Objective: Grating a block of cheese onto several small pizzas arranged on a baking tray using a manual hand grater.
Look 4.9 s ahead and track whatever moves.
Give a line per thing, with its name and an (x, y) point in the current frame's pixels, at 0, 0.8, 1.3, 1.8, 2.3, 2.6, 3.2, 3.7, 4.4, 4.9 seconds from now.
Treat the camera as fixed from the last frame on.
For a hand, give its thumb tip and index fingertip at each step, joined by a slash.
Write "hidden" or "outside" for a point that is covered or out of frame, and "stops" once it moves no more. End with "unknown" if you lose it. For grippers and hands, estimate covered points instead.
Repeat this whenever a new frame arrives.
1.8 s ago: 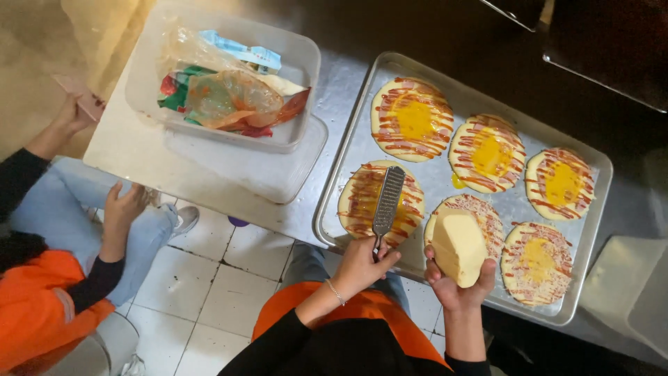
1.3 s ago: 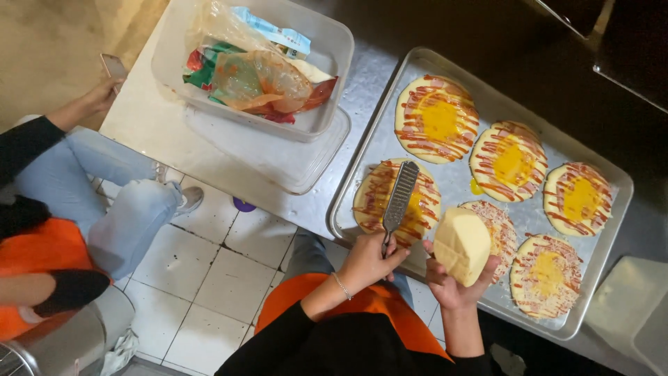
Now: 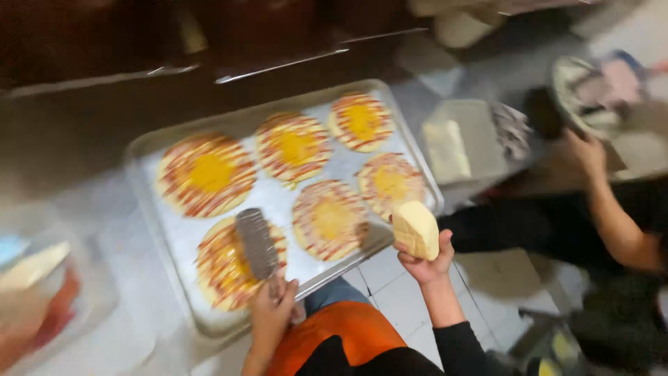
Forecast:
metal hand grater: (258, 247) (242, 250) (238, 251) (255, 243) (247, 252) (251, 260) (265, 272) (286, 266) (288, 273) (309, 257)
block of cheese: (416, 230) (353, 203) (271, 248) (266, 233) (269, 253) (271, 268) (285, 280) (295, 261) (299, 272) (317, 248)
left hand: (294, 284)/(281, 301) (284, 282)/(271, 302) (280, 289)/(278, 294) (295, 283)/(295, 289) (288, 290)/(289, 293) (290, 296)/(290, 298) (302, 314)/(301, 314) (319, 301)/(317, 311) (314, 314)/(321, 322) (335, 294)/(340, 304)
right hand: (448, 233)/(405, 211) (366, 216)/(352, 179) (273, 267)/(270, 221) (267, 244)/(271, 208) (269, 263)/(270, 227) (272, 281)/(271, 243) (287, 294)/(291, 256) (295, 270)/(301, 241) (301, 288)/(309, 254) (318, 257)/(325, 230)

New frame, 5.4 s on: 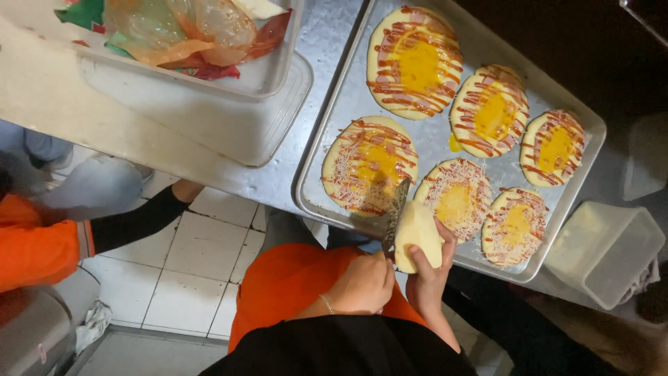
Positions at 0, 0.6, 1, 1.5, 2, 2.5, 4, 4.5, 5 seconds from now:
metal hand grater: (397, 216) (431, 209) (424, 182) (416, 159) (402, 148) (375, 155) (389, 189) (417, 171) (431, 156)
block of cheese: (419, 236) (452, 220) (445, 208) (442, 164) (430, 151) (406, 173) (415, 221) (513, 186) (505, 199)
left hand: (393, 261)/(389, 273) (424, 255)/(414, 280) (427, 232)/(413, 258) (423, 213)/(412, 230) (408, 205)/(405, 229) (390, 212)/(387, 233) (390, 238)/(389, 259) (413, 227)/(404, 236) (418, 208)/(409, 211)
right hand: (412, 246)/(434, 225) (448, 228)/(467, 214) (444, 216)/(469, 195) (439, 171)/(461, 150) (429, 154)/(446, 134) (407, 179)/(420, 149) (414, 232)/(430, 196) (545, 204)/(543, 175) (552, 212)/(481, 179)

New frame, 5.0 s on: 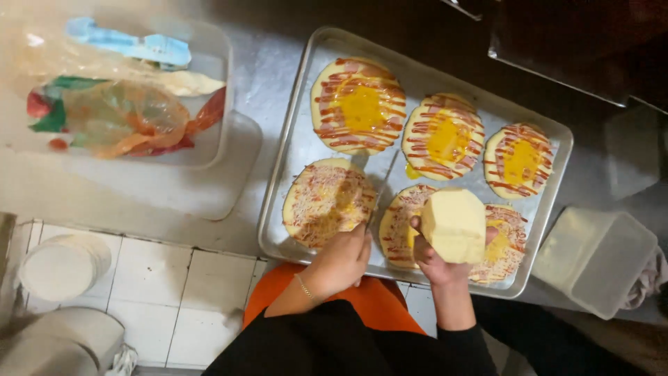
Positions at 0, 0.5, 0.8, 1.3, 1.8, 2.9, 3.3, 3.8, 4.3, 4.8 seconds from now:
metal hand grater: (382, 189) (328, 150) (335, 129) (367, 110) (363, 110) (366, 119) (368, 138) (401, 138) (404, 144) (420, 122)
block of cheese: (455, 225) (487, 221) (466, 173) (391, 129) (390, 106) (388, 124) (395, 150) (426, 138) (430, 152) (449, 117)
left hand: (372, 242)/(371, 243) (323, 199)/(324, 215) (328, 182)/(330, 199) (370, 168)/(368, 172) (372, 171)/(369, 174) (377, 176)/(375, 180) (380, 194)/(376, 194) (404, 198)/(396, 195) (409, 202)/(402, 198) (425, 178)/(418, 176)
right hand: (500, 233)/(431, 207) (527, 262)/(479, 187) (466, 198)/(497, 151) (370, 145)/(405, 104) (390, 111)/(415, 83) (381, 128)/(409, 106) (389, 153)/(414, 132) (418, 143)/(448, 123) (423, 154)/(454, 135) (445, 117)/(477, 102)

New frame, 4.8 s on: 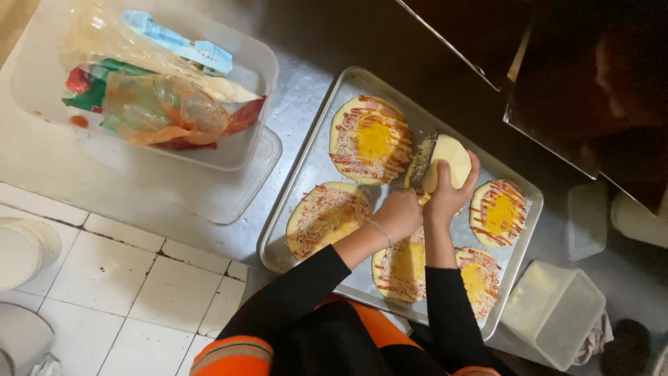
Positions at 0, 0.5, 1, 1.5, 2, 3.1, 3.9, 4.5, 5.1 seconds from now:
metal hand grater: (422, 163) (419, 144) (412, 120) (397, 116) (382, 126) (407, 159) (428, 163) (434, 198) (454, 208)
block of cheese: (448, 163) (440, 160) (432, 135) (420, 114) (406, 134) (431, 167) (451, 178) (508, 256) (525, 241)
left hand: (420, 214)/(413, 211) (416, 198)/(409, 194) (410, 174)/(404, 173) (394, 171)/(390, 167) (384, 183)/(380, 180) (409, 214)/(401, 212) (423, 221)/(415, 212) (423, 241)/(418, 253) (438, 246)/(435, 257)
right hand: (444, 162)/(474, 154) (437, 158)/(466, 146) (430, 130)/(457, 121) (417, 106)/(442, 101) (404, 128)/(431, 113) (437, 160)/(451, 154) (452, 180)/(488, 175) (539, 284)/(517, 233) (557, 260)/(523, 223)

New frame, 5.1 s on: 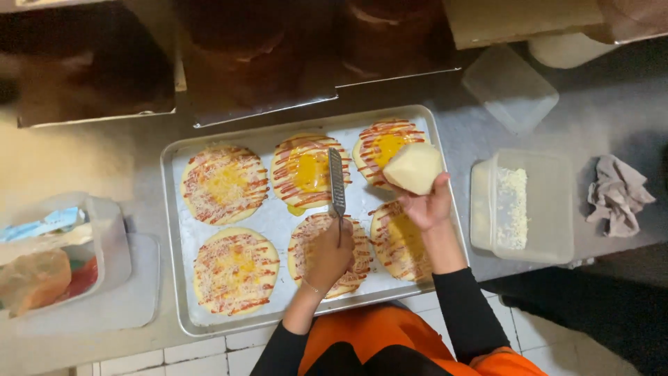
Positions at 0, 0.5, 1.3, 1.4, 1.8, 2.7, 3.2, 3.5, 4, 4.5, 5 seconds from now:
metal hand grater: (337, 184) (313, 177) (301, 168) (301, 168) (302, 165) (334, 170) (356, 165) (349, 160) (351, 155) (330, 142) (325, 137)
block of cheese: (414, 168) (331, 166) (315, 165) (309, 157) (310, 149) (358, 167) (373, 155) (371, 154) (380, 147) (356, 131) (345, 128)
left hand: (345, 226)/(352, 236) (332, 225)/(335, 221) (329, 207)/(332, 206) (326, 201)/(332, 206) (330, 205)/(337, 208) (365, 224)/(365, 226) (380, 216)/(378, 211) (376, 210)/(369, 202) (376, 200)/(373, 194) (355, 182)/(355, 179) (345, 170)/(346, 169)
right hand: (450, 165)/(406, 152) (327, 185)/(339, 142) (318, 184)/(313, 147) (312, 174)/(307, 138) (307, 166)/(310, 132) (351, 176)/(371, 147) (368, 160)/(391, 134) (363, 158)/(389, 132) (376, 150)/(398, 127) (350, 137)/(366, 112) (338, 136)/(354, 105)

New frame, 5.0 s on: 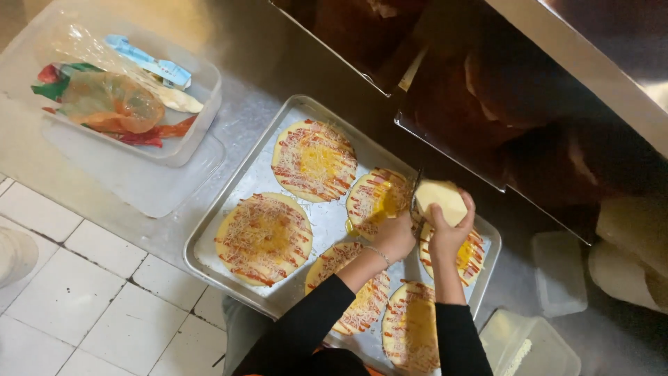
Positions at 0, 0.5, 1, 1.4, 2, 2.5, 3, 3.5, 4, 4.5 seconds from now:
metal hand grater: (415, 194) (407, 191) (393, 186) (394, 192) (403, 217) (417, 228) (442, 261) (439, 264) (443, 246) (447, 244)
block of cheese: (440, 203) (434, 193) (418, 203) (422, 199) (429, 227) (441, 251) (495, 320) (480, 336) (459, 283) (467, 263)
left hand: (409, 231)/(409, 231) (406, 238)/(400, 228) (391, 239)/(387, 223) (389, 249)/(389, 232) (394, 274)/(392, 252) (400, 284)/(399, 271) (417, 300)/(415, 302) (418, 299)/(412, 303) (425, 289)/(426, 280) (422, 294)/(424, 277)
right hand: (430, 204)/(463, 193) (430, 194)/(453, 183) (415, 204)/(437, 193) (426, 198)/(440, 191) (434, 226)/(450, 219) (448, 249)/(460, 242) (518, 336)/(502, 296) outside/(499, 312) (459, 292)/(476, 265) (454, 265)/(484, 251)

